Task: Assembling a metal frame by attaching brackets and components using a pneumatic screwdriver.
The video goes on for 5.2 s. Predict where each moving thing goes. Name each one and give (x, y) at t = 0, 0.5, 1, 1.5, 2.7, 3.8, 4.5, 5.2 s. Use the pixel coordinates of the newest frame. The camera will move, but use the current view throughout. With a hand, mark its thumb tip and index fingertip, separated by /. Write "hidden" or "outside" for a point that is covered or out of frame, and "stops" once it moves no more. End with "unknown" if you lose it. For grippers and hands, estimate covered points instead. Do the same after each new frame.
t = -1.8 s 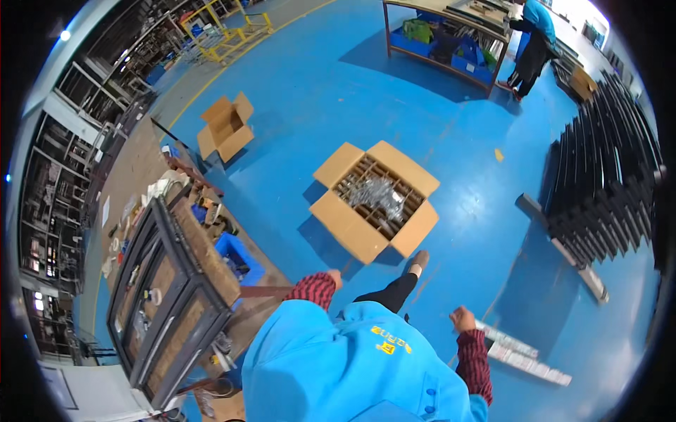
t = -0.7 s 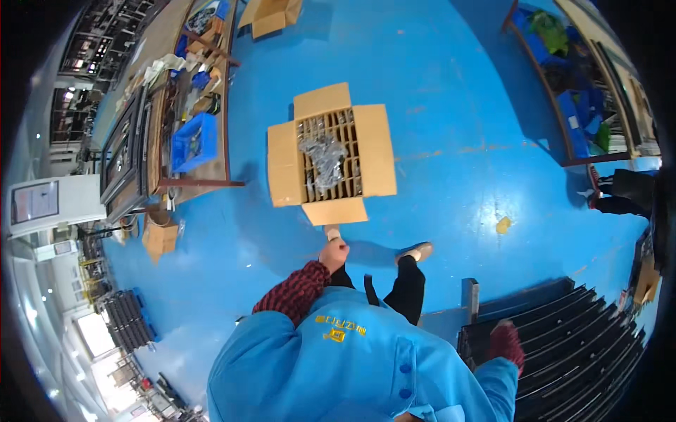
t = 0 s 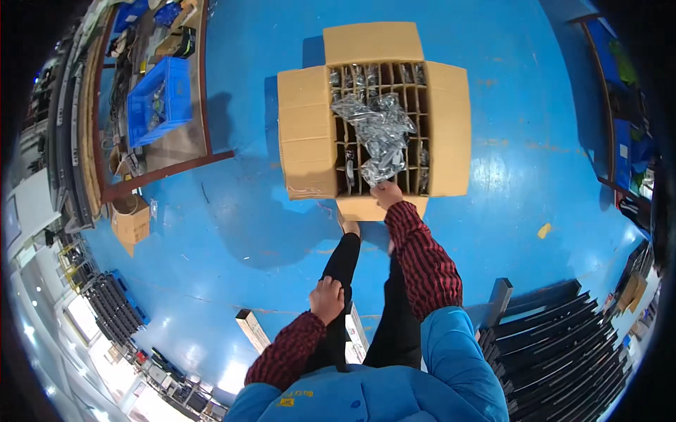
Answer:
window handle with grey lever, black base and metal fork: hidden hidden (402, 184) (222, 302) (81, 315) (49, 234) (53, 224) (55, 224)
left hand: (339, 289)/(337, 287) (328, 279)/(326, 276) (336, 277)/(334, 275) (215, 313)/(209, 286) (87, 319)/(79, 312) (50, 239)/(48, 228) (52, 230)/(52, 220) (55, 231)/(52, 222)
right hand: (372, 190)/(375, 194) (388, 157)/(399, 160) (394, 204)/(397, 199) (287, 343)/(268, 327) (82, 314)/(79, 312) (49, 230)/(49, 229) (53, 219)/(54, 218) (55, 215)/(57, 220)

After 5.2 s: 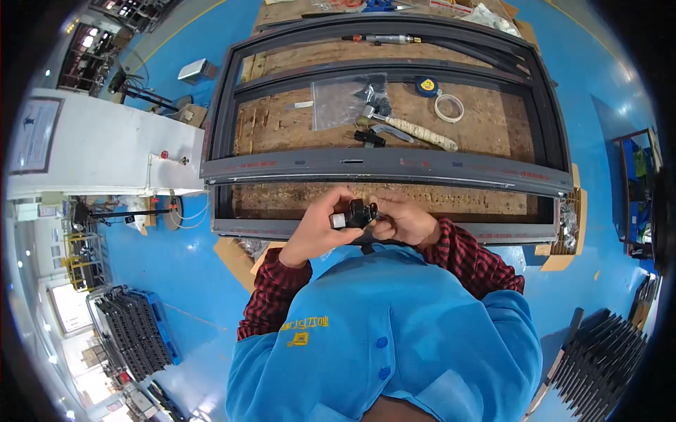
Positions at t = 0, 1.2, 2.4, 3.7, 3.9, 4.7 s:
window handle with grey lever, black base and metal fork: (357, 215) (354, 223) (364, 218) (339, 215) (337, 215) (349, 206)
left hand: (358, 230)/(359, 204) (362, 235)/(365, 216) (367, 230)/(368, 208) (335, 230)/(338, 207) (340, 228)/(342, 206) (354, 222)/(354, 200)
right hand: (372, 194)/(364, 210) (398, 202)/(395, 196) (375, 204)/(379, 202) (346, 196)/(352, 192) (361, 184)/(365, 179) (369, 174)/(370, 163)

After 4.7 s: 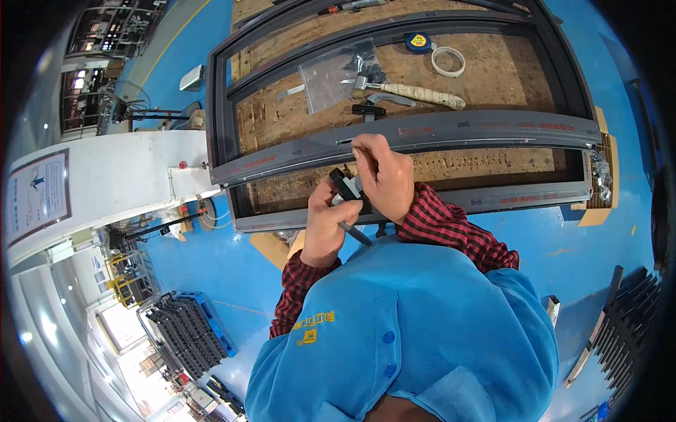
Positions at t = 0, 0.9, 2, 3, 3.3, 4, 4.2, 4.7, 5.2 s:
window handle with grey lever, black base and metal fork: (346, 192) (344, 194) (327, 174) (365, 218) (364, 224) (363, 209) (374, 211) (372, 200) (374, 202)
left hand: (356, 207)/(353, 184) (353, 199)/(348, 181) (336, 186)/(331, 162) (361, 239)/(382, 216) (359, 247)/(385, 222) (354, 200)/(373, 202) (362, 201)/(380, 206) (361, 187)/(374, 184) (359, 188)/(376, 174)
right hand: (362, 155)/(358, 144) (346, 166)/(343, 155) (344, 169)/(344, 169) (377, 206)/(369, 195) (368, 205)/(365, 200) (374, 183)/(374, 185) (382, 187)/(382, 188) (379, 169)/(378, 176) (406, 161)/(399, 164)

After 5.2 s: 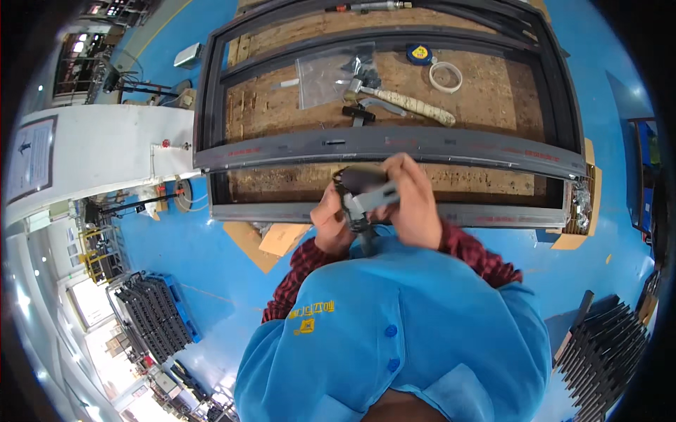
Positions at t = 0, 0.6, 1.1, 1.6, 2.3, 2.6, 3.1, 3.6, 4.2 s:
window handle with grey lever, black base and metal fork: (353, 206) (360, 186) (353, 188) (334, 195) (318, 195) (313, 201) (309, 205) (318, 209) (330, 218)
flat black spacer plate: (364, 175) (375, 148) (361, 157) (341, 165) (331, 182) hidden hidden hidden hidden
left hand: (340, 190)/(358, 178) (355, 179)/(366, 171) (354, 192)/(352, 176) (348, 204)/(344, 181) (321, 202)/(328, 179) (321, 213)/(325, 189) (315, 219)/(320, 196) (306, 196)/(316, 179) (320, 195)/(334, 193)
right hand: (390, 170)/(383, 172) (402, 149)/(395, 145) (371, 181)/(367, 180) (349, 190)/(345, 186) (351, 178)/(342, 173) (336, 199)/(331, 194) (333, 209)/(330, 198) (336, 201)/(336, 190) (344, 216)/(348, 213)

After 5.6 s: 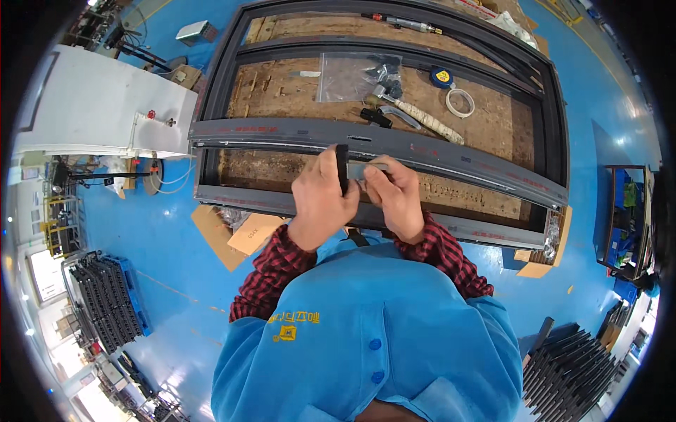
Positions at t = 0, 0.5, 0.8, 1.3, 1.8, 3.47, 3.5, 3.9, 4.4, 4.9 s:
window handle with grey lever, black base and metal fork: (343, 171) (359, 193) (360, 202) (340, 203) (338, 200) (340, 192) (341, 192) (332, 209) (326, 222) (340, 206)
small screw: hidden hidden hidden hidden hidden hidden hidden hidden (482, 108) (404, 189)
left hand: (349, 182)/(341, 148) (350, 188)/(366, 155) (347, 191)/(366, 159) (324, 220)/(339, 199) (338, 215)/(327, 193) (350, 204)/(348, 192) (350, 204)/(348, 192) (343, 218)/(344, 204) (338, 224)/(339, 212) (347, 212)/(349, 199)
right hand: (362, 177)/(361, 178) (369, 178)/(370, 188) (361, 185)/(362, 198) (361, 205)/(356, 208) (368, 205)/(365, 205) (368, 191)/(370, 193) (369, 192)/(371, 193) (441, 131)/(438, 128) (485, 110)/(485, 106) (409, 191)/(403, 188)

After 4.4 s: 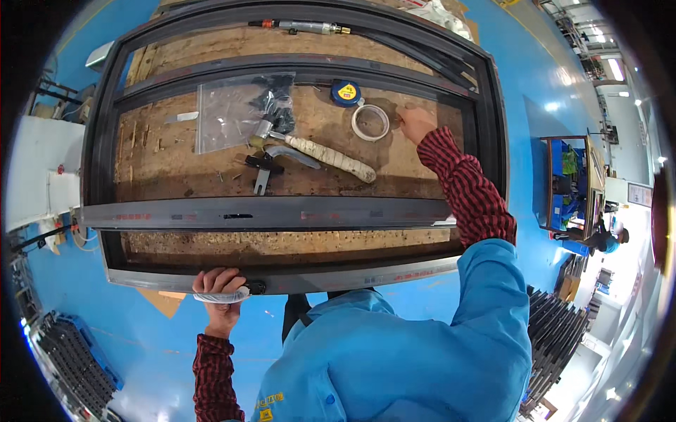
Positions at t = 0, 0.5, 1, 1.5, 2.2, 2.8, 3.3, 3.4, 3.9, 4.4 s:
window handle with grey lever, black base and metal fork: (235, 292) (243, 274) (248, 262) (239, 248) (243, 189) (245, 253) (249, 282) (248, 286) (249, 294) (248, 297)
small screw: (398, 115) (306, 251) (275, 271) (265, 262) (266, 258) (270, 258) hidden hidden hidden hidden
silver and orange pneumatic screwdriver: (304, 26) (304, 26) (304, 26) (304, 26) (304, 26) (304, 26) (304, 26) (304, 26) (304, 26) (280, 29)
left hand: (247, 291)/(245, 279) (253, 279)/(250, 266) (256, 272)/(250, 260) (255, 263)/(250, 255) (249, 200)/(243, 192) (254, 263)/(248, 257) (260, 284)/(256, 275) (259, 285)/(257, 277) (259, 288)/(257, 280) (256, 292)/(255, 283)
right hand: (402, 118)/(402, 113) (312, 253)/(305, 250) (281, 273)/(276, 269) (272, 266)/(270, 263) (265, 260)/(265, 256) (278, 265)/(280, 260) (319, 56)/(321, 46) (339, 39)/(343, 32) (378, 43)/(382, 42) (311, 45)/(320, 28)

